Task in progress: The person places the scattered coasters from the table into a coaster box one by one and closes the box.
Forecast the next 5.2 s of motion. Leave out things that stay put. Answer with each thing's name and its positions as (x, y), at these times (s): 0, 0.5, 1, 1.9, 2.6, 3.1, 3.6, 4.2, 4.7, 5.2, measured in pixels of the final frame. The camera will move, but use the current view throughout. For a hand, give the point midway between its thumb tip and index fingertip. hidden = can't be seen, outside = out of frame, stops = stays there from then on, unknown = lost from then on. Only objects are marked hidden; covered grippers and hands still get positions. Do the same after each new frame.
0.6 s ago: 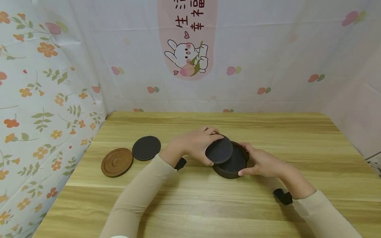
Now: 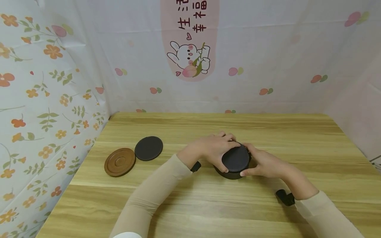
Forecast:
left hand: (237, 159) (238, 159) (235, 158) (205, 150) (178, 142) (162, 141) (156, 145) (153, 148) stops

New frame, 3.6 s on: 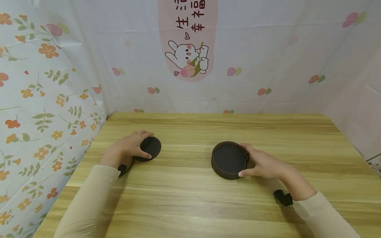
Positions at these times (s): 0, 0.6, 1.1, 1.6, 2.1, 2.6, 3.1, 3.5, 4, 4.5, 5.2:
black round coaster: (148, 148) (148, 149) (148, 149) (149, 149) (152, 150) (157, 150) (164, 151) (169, 151) (177, 152) (186, 153) (200, 153)
left hand: (154, 145) (151, 149) (151, 150) (152, 150) (155, 151) (159, 152) (167, 152) (172, 153) (179, 153) (188, 155) (202, 156)

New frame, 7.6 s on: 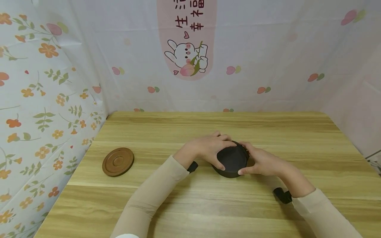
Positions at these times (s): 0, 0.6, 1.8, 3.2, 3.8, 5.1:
brown wooden round lid: (118, 162) (118, 162) (118, 162) (120, 160) (121, 163) (132, 160)
left hand: (233, 158) (210, 152) (143, 153) (126, 163) (126, 165) (136, 162)

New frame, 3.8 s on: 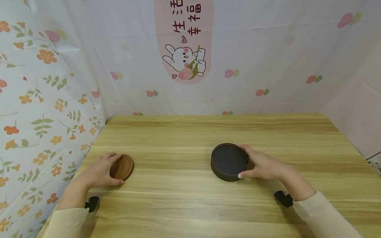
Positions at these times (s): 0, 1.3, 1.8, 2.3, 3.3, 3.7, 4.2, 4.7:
brown wooden round lid: (120, 168) (131, 165) (139, 165) (148, 164) (166, 162) (175, 161) (184, 159) (198, 156)
left hand: (125, 170) (135, 166) (143, 166) (153, 165) (171, 163) (180, 163) (190, 161) (204, 159)

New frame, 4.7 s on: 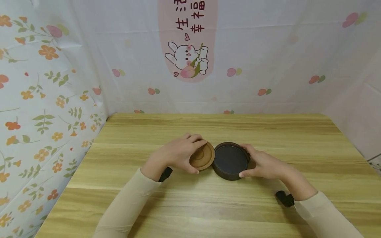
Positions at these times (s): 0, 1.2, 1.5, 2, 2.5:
brown wooden round lid: (201, 155) (231, 155) (235, 156) stops
left hand: (205, 157) (236, 158) (239, 159) stops

